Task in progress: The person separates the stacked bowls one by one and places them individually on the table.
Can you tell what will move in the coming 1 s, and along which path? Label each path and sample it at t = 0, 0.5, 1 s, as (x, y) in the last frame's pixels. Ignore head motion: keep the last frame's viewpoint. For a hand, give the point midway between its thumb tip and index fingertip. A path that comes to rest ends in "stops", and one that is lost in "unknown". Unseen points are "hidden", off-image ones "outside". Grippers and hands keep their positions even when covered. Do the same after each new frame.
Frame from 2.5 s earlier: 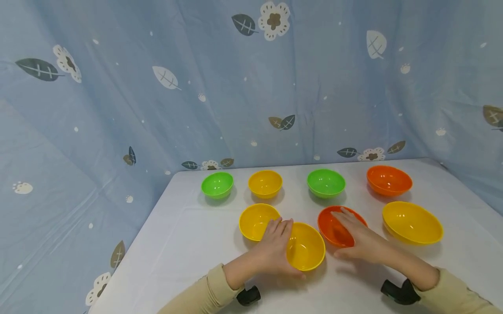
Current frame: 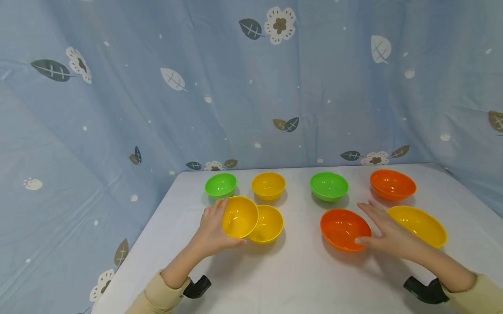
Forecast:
small yellow bowl: (238, 217) (223, 218) (214, 220)
left hand: (234, 220) (219, 221) (211, 222)
right hand: (357, 224) (366, 217) (371, 209)

